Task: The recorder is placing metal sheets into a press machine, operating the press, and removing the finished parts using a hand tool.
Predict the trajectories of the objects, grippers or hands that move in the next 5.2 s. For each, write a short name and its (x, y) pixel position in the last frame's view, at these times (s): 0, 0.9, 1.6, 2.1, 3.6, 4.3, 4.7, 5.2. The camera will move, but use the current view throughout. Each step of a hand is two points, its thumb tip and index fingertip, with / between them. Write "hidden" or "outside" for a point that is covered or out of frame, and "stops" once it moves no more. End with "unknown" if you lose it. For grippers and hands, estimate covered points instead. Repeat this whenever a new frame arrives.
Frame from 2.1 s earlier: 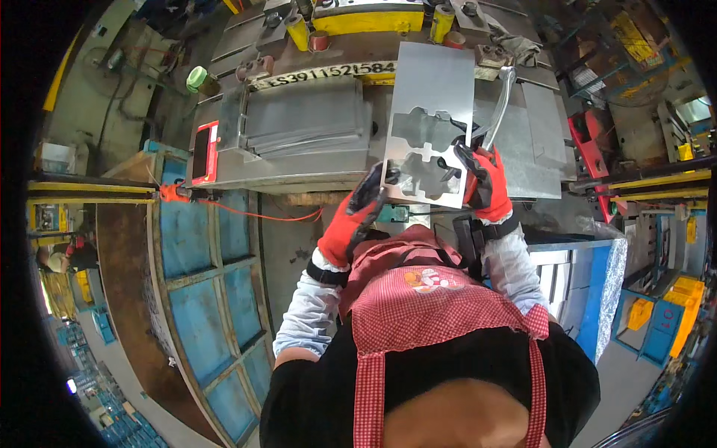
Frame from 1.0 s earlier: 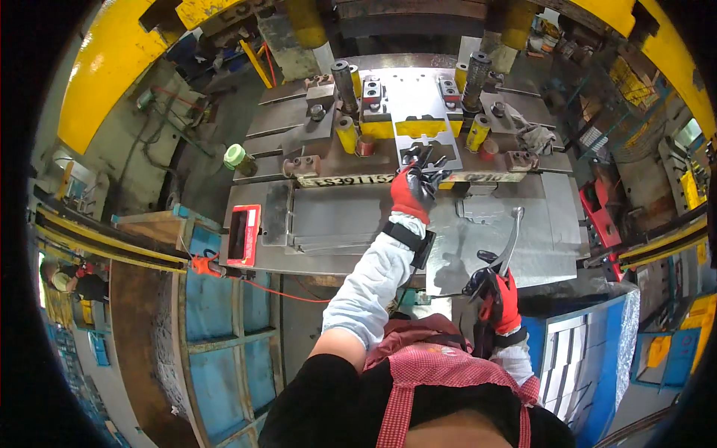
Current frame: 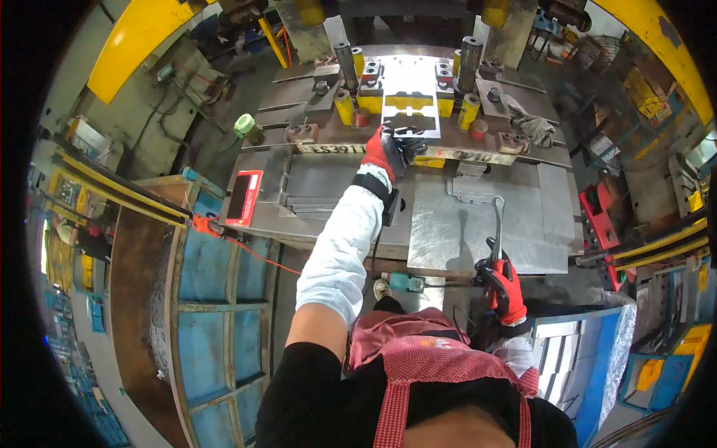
metal pickup wand: (499, 233) (506, 223) (510, 226) (507, 226) (506, 224) (481, 166) (427, 82) (491, 206)
rectangular metal sheet: (410, 95) hidden (413, 92) (405, 94) (406, 92) (405, 95) (404, 109) (366, 191)
stamped metal part: hidden hidden hidden hidden hidden hidden (411, 74) (469, 186)
left hand: (392, 123)/(410, 125) (378, 109)/(390, 111) (395, 113)/(406, 113) (381, 118)/(400, 118) (382, 115)/(400, 111) (382, 121)/(401, 119) (387, 134)/(403, 132) (329, 249)/(329, 239)
right hand: (491, 271)/(493, 246) (494, 241)/(495, 235) (497, 246)/(504, 232) (495, 245)/(500, 235) (492, 245)/(499, 230) (480, 201)/(484, 181) (428, 98)/(427, 102) (499, 232)/(499, 218)

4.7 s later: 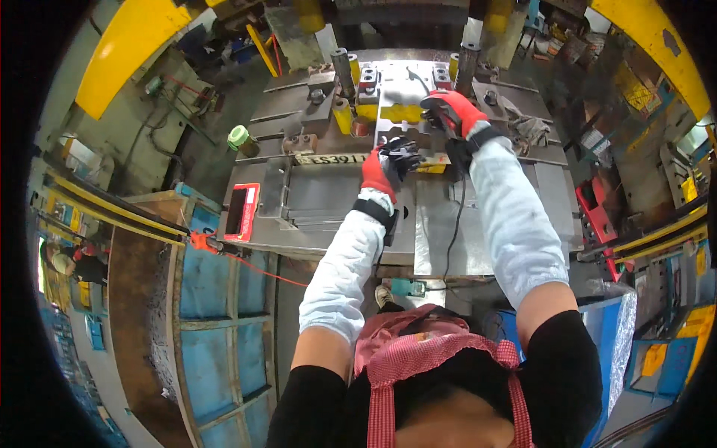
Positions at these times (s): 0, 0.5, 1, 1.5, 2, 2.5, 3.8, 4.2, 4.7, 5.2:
metal pickup wand: (426, 88) (492, 208) (488, 203) (460, 217) (400, 173) (426, 235) (455, 157) (514, 244) stops
rectangular metal sheet: (403, 116) (369, 202) (232, 322) hidden hidden hidden hidden hidden hidden hidden
rectangular metal sheet: (327, 190) (327, 190) (327, 190) (327, 190) (327, 190) (341, 206) (405, 106) stops
stamped metal part: (408, 81) (469, 190) stops
left hand: (387, 143)/(403, 140) (336, 263)/(335, 253) (234, 382)/(231, 369) (292, 274)/(300, 259) (358, 256)/(370, 246) (338, 236)/(341, 224) (391, 133)/(411, 133) (389, 129)/(403, 129) stops
right hand: (428, 105)/(426, 109) (502, 234)/(500, 220) (492, 232)/(490, 214) (475, 252)/(476, 222) (419, 198)/(416, 183) (455, 268)/(447, 237) (465, 192)/(466, 187) (511, 268)/(512, 267) stops

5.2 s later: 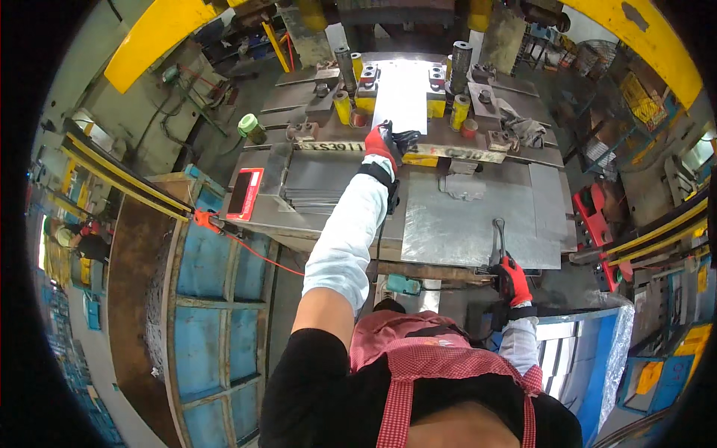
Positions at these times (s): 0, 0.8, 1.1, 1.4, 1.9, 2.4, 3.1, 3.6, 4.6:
metal pickup wand: (502, 242) (502, 244) (505, 242) (442, 123) (466, 115) (479, 202) (501, 229) stops
stamped metal part: hidden hidden hidden hidden (442, 87) (465, 186) stops
left hand: (386, 118)/(397, 120) (389, 118)/(404, 117) (393, 118)/(404, 120) (390, 119)/(403, 121) (390, 123)/(409, 128) (390, 117)/(404, 120) (379, 179)/(383, 186) (369, 241)/(365, 224) (370, 241)/(365, 224)
right hand: (499, 263)/(501, 265) (501, 263)/(499, 262) (499, 272)/(505, 258) (456, 163)/(456, 139) (470, 158)/(474, 140) (478, 232)/(482, 222) (497, 251)/(494, 250) stops

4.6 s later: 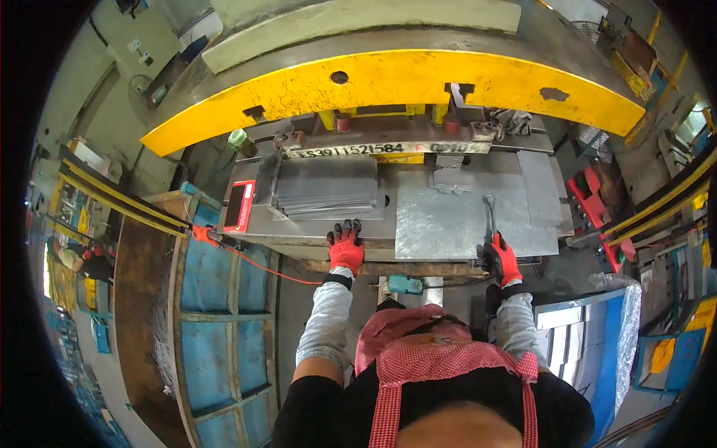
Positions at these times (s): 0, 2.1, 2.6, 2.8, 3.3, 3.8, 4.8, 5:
metal pickup wand: (492, 220) (460, 171) (410, 187) (412, 104) (414, 94) (500, 231) stops
rectangular metal sheet: hidden (351, 168) (381, 182) (395, 113) (381, 98) (379, 98) (381, 97) (378, 107)
left hand: (363, 244)/(357, 227) (299, 158)/(310, 148) (317, 134)/(337, 132) (330, 150)/(358, 156) (364, 131)/(387, 129) (362, 127)/(383, 127) stops
right hand: (487, 244)/(490, 243) (474, 221)/(479, 182) (446, 225)/(434, 201) (429, 132)/(422, 127) (420, 114)/(420, 105) (497, 253)/(496, 246) stops

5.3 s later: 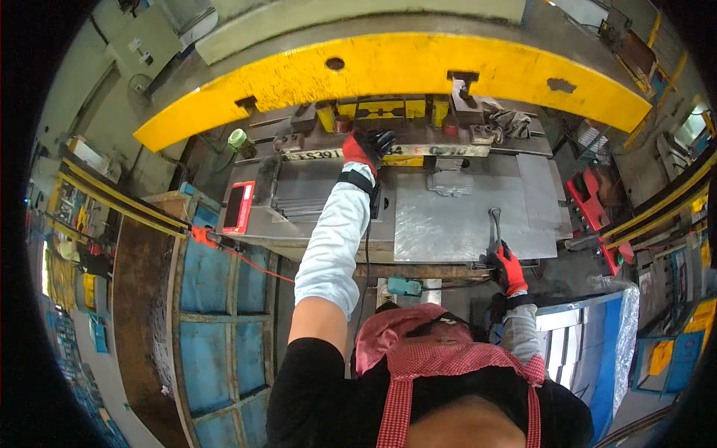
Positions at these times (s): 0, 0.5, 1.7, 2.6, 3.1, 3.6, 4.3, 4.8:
metal pickup wand: (497, 232) (500, 213) hidden (378, 166) (357, 166) (422, 175) (411, 136) (499, 223)
rectangular metal sheet: (381, 108) (378, 100) (331, 188) hidden hidden hidden hidden hidden
rectangular metal sheet: (306, 186) (306, 186) (306, 186) (306, 186) (302, 175) (368, 109) (371, 100) (374, 101)
left hand: (354, 126)/(375, 125) (357, 129)/(378, 129) (294, 222)/(302, 212) (330, 244)/(341, 243) (310, 196)/(323, 191) (350, 124)/(359, 123) (367, 131)/(383, 131) (364, 126)/(378, 127)
right hand: (494, 253)/(496, 241) (490, 246)/(502, 226) (483, 220)/(481, 215) (403, 192)/(399, 182) (385, 191)/(384, 169) (438, 217)/(433, 194) (437, 161)/(432, 161) (498, 244)/(496, 244)

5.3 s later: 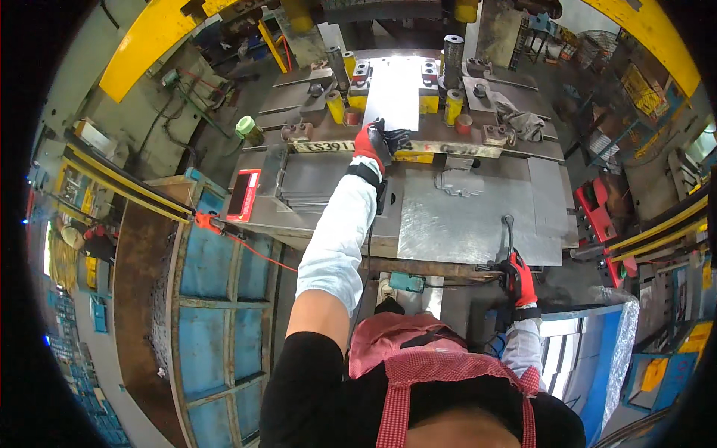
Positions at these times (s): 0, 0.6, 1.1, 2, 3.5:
metal pickup wand: (511, 239) (510, 240) (512, 239) (414, 72) (500, 221)
rectangular metal sheet: (392, 94) (391, 95) (394, 110) (398, 95) (401, 82)
left hand: (380, 119)/(391, 118) (377, 119)/(391, 120) (379, 121)/(396, 121) (382, 121)/(397, 124) (386, 99)/(399, 100)
right hand: (505, 263)/(507, 262) (507, 262)/(509, 263) (512, 257)/(507, 259) (418, 95)/(416, 98) (500, 247)/(496, 251)

